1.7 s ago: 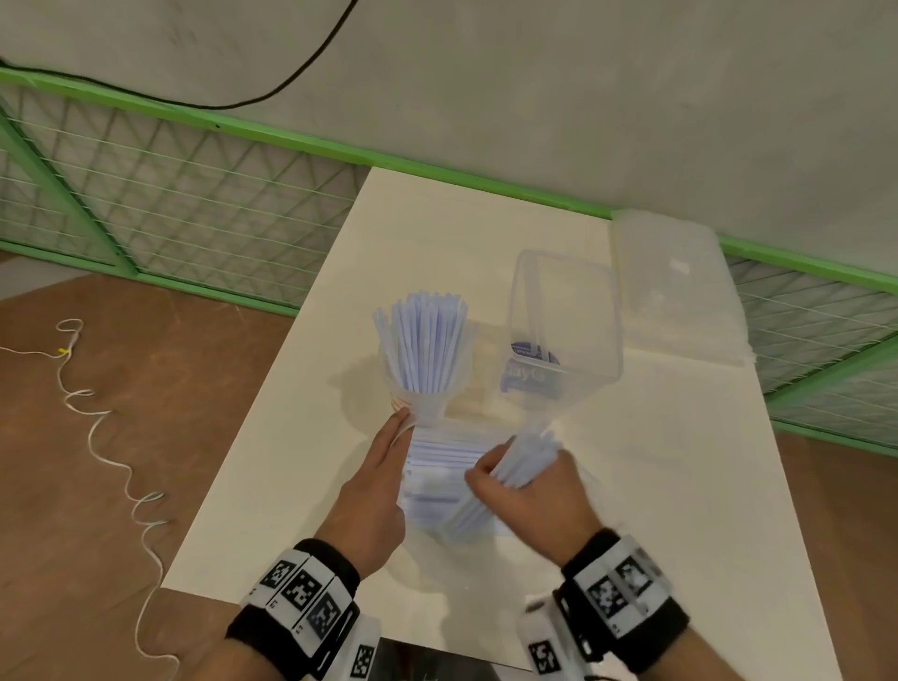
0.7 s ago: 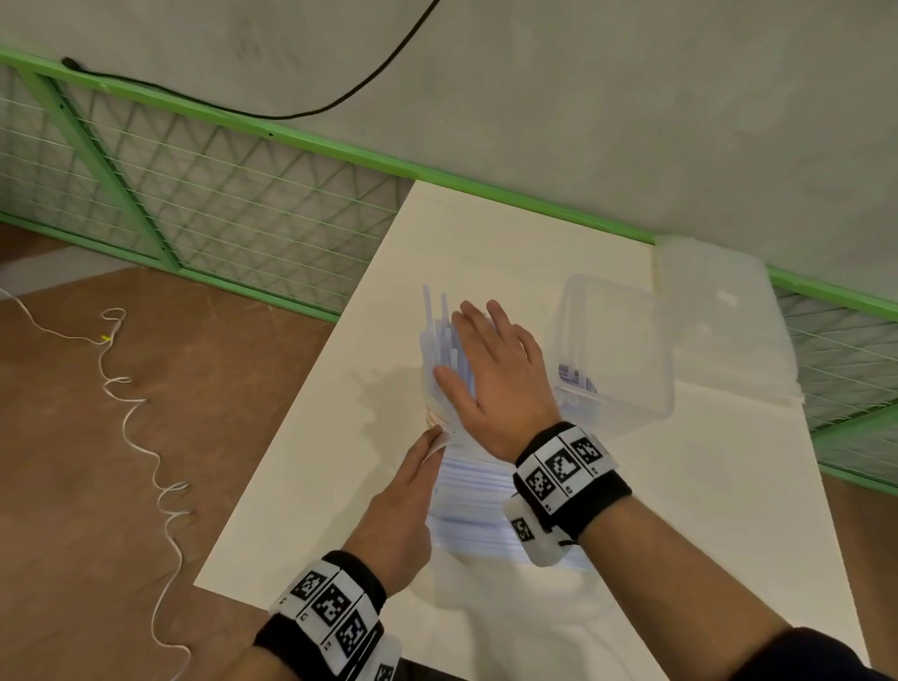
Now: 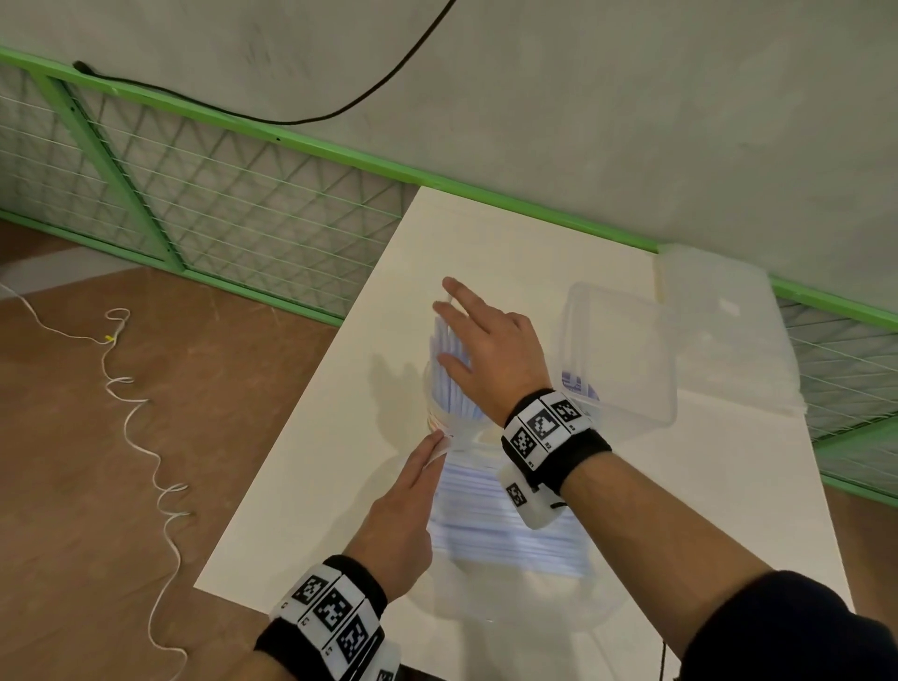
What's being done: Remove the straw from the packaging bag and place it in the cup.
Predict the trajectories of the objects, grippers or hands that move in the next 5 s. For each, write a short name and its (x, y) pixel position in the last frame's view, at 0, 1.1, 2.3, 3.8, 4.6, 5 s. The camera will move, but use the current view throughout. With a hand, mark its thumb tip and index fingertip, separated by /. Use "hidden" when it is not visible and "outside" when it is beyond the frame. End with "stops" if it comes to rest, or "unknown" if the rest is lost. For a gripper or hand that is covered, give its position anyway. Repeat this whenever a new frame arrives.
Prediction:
bunch of pale blue wrapped straws: hidden hidden hidden (558, 544) (610, 389) (506, 340)
left hand: (406, 523)/(446, 437) (420, 520)/(454, 434) (426, 533)/(470, 450) (426, 526)/(465, 443) stops
right hand: (443, 354)/(439, 296) (488, 416)/(459, 408) (501, 573)/(495, 561) (517, 538)/(527, 542) (565, 380)/(573, 396) (479, 332)/(490, 307)

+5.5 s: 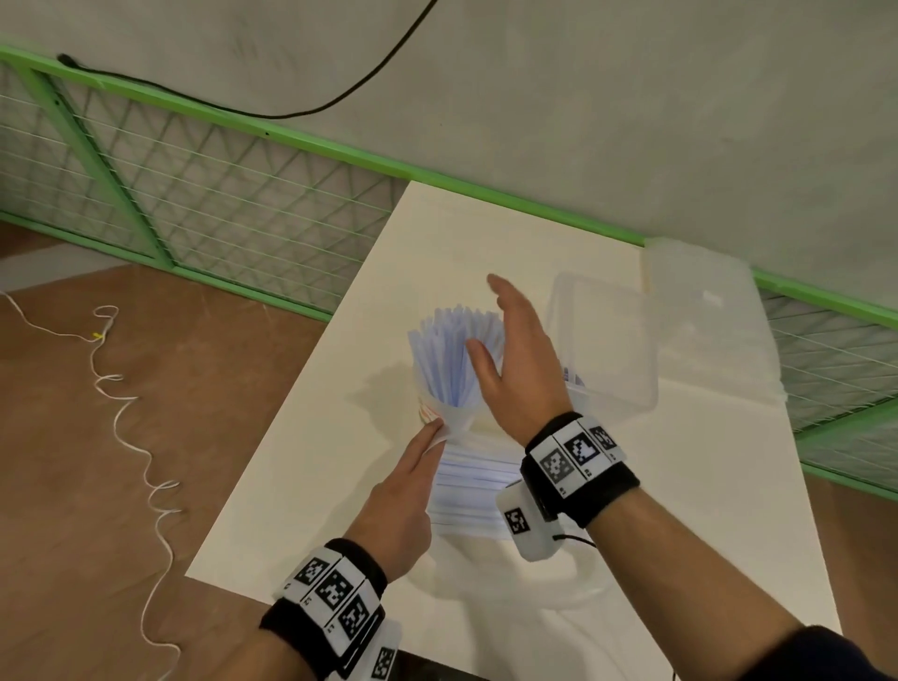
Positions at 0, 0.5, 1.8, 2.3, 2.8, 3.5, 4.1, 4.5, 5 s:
bunch of pale blue wrapped straws: hidden hidden hidden hidden (502, 545) (542, 520) (552, 449) (511, 316) hidden
left hand: (409, 510)/(449, 429) (407, 512)/(448, 430) (424, 523)/(462, 437) (421, 520)/(461, 436) (421, 517)/(459, 435) (414, 509)/(454, 428) (411, 510)/(448, 431) (408, 515)/(451, 432) (405, 514)/(445, 428)
right hand: (476, 334)/(494, 280) (430, 346)/(430, 298) (502, 569)/(492, 533) (500, 568)/(489, 532) (494, 538)/(485, 518) (501, 506)/(515, 524) (532, 434)/(536, 451) (493, 310)/(491, 308) (450, 355)/(453, 309)

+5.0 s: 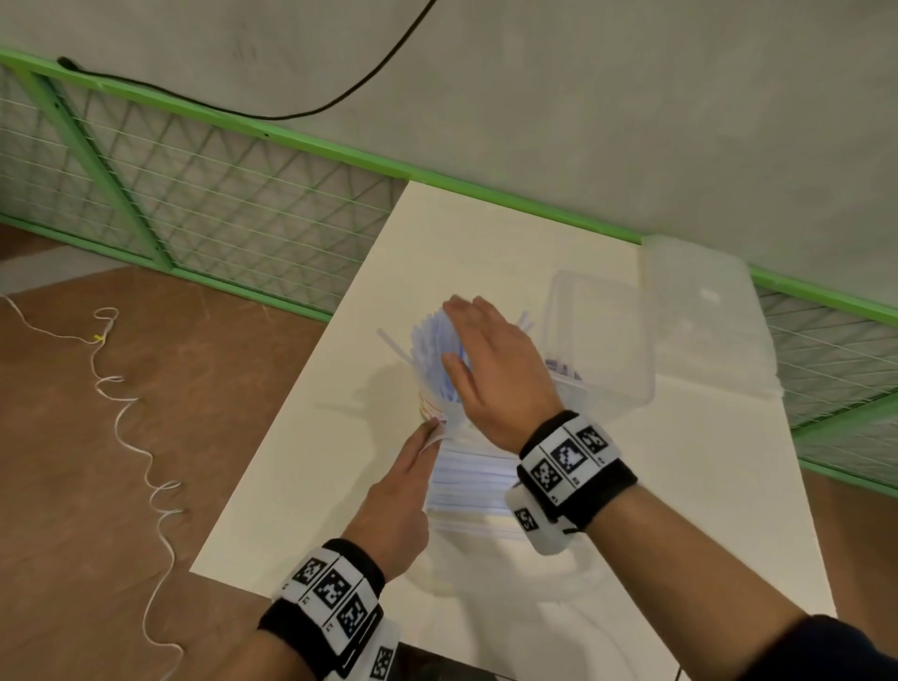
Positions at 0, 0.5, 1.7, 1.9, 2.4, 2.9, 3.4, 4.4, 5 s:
bunch of pale blue wrapped straws: hidden hidden hidden hidden hidden hidden hidden (561, 500) (546, 518)
left hand: (407, 508)/(445, 423) (404, 506)/(442, 424) (415, 520)/(454, 434) (429, 521)/(463, 435) (425, 523)/(460, 438) (423, 519)/(457, 436) (421, 520)/(457, 437) (413, 509)/(453, 431) (414, 512)/(454, 430)
right hand: (450, 351)/(453, 306) (414, 356)/(409, 295) (487, 518)/(456, 506) (505, 580)/(484, 531) (503, 573)/(490, 551) (492, 543)/(486, 527) (492, 544)/(481, 515) (524, 485)/(535, 515) (514, 510)/(530, 515)

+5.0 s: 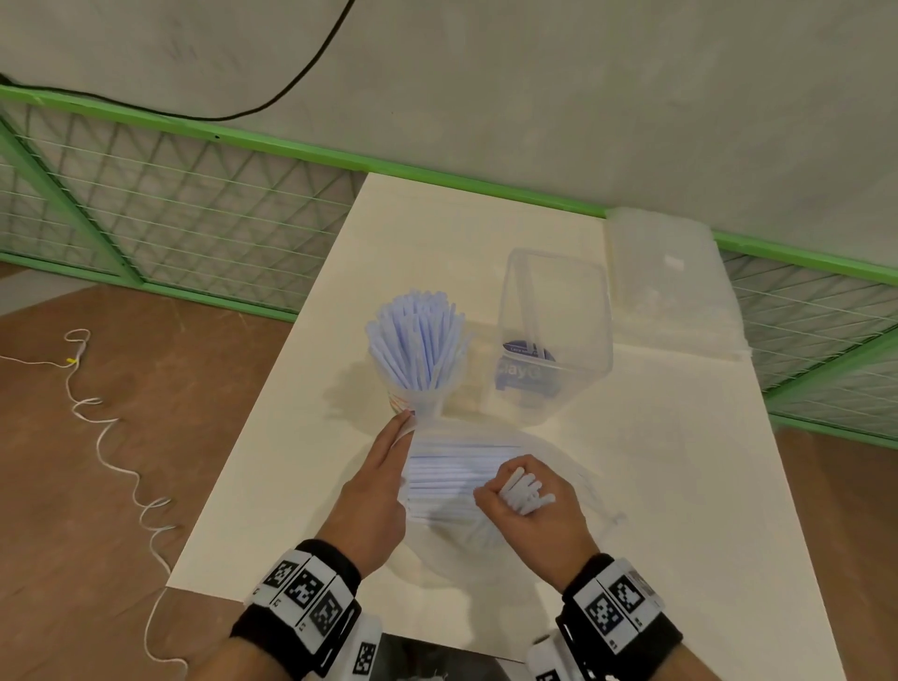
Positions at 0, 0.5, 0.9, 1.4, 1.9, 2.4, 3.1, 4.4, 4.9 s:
bunch of pale blue wrapped straws: (515, 497) (511, 503) (523, 363) (442, 312) hidden hidden hidden hidden hidden
left hand: (386, 505)/(419, 420) (387, 504)/(418, 419) (380, 502)/(412, 418) (375, 503)/(407, 419) (378, 499)/(406, 413) (373, 499)/(406, 414) (371, 501)/(403, 411) (399, 500)/(431, 417) (396, 500)/(432, 419)
right hand: (483, 492)/(499, 496) (479, 505)/(483, 505) (486, 352)/(498, 365) (413, 307)/(428, 299) (393, 356)/(411, 296) (377, 364)/(381, 302) (370, 369)/(401, 286) (481, 558)/(456, 518) (471, 536)/(460, 507)

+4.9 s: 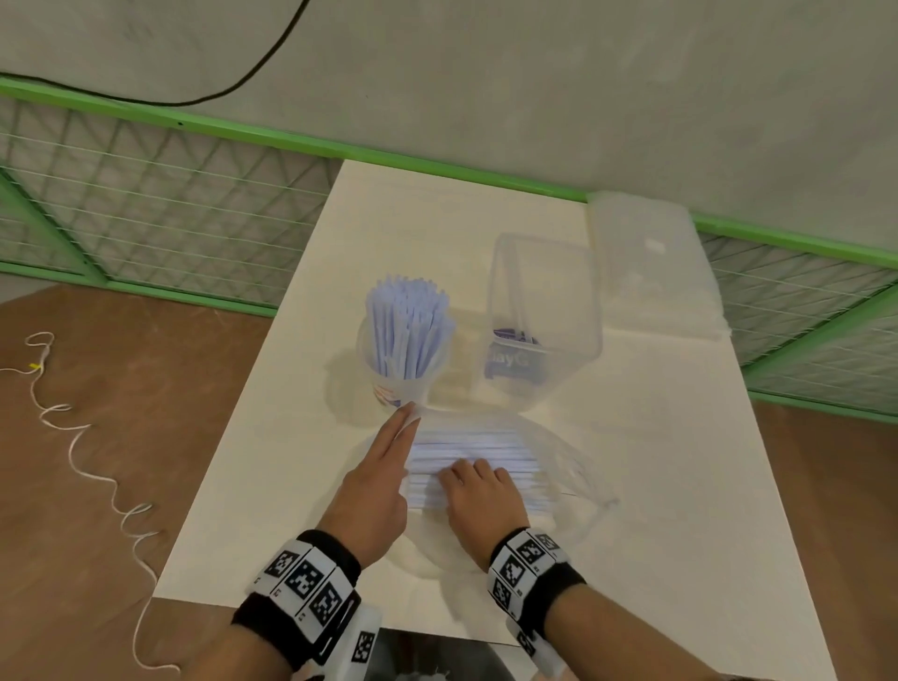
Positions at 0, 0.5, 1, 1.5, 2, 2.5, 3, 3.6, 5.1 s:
bunch of pale blue wrapped straws: hidden hidden hidden (460, 495) (462, 497) (493, 481) (473, 484) (429, 300) hidden
left hand: (389, 495)/(422, 412) (371, 503)/(410, 413) (370, 506)/(401, 417) (368, 505)/(400, 414) (370, 500)/(399, 411) (368, 494)/(395, 405) (370, 493)/(397, 405) (370, 495)/(394, 408) (374, 502)/(400, 410)
right hand: (465, 526)/(453, 498) (459, 494)/(448, 472) (441, 499)/(440, 468) (443, 496)/(435, 482) (437, 504)/(439, 483) (450, 477)/(461, 495) (447, 486)/(464, 497) (413, 286)/(414, 299) (426, 446)/(398, 451)

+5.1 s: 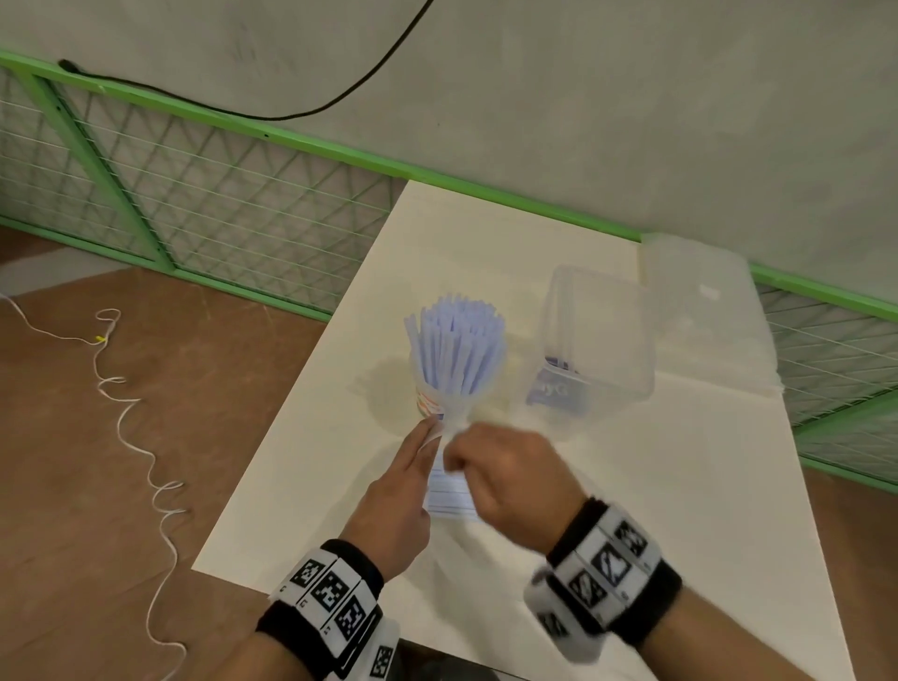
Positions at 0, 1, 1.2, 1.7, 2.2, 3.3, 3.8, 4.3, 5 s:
bunch of pale blue wrapped straws: hidden hidden (496, 519) (515, 513) (549, 501) (476, 309) hidden hidden hidden
left hand: (411, 509)/(445, 424) (426, 513)/(462, 429) (427, 509)/(464, 428) (419, 498)/(450, 419) (422, 498)/(454, 420) (412, 501)/(444, 418) (413, 499)/(440, 414) (404, 505)/(439, 420) (431, 505)/(465, 421)
right hand: (474, 461)/(445, 462) (485, 521)/(479, 512) (481, 514)/(478, 502) (496, 511)/(511, 520) (510, 486)/(513, 496) (450, 291)/(470, 300) (434, 372)/(445, 309) (439, 355)/(447, 294) (497, 522)/(472, 489)

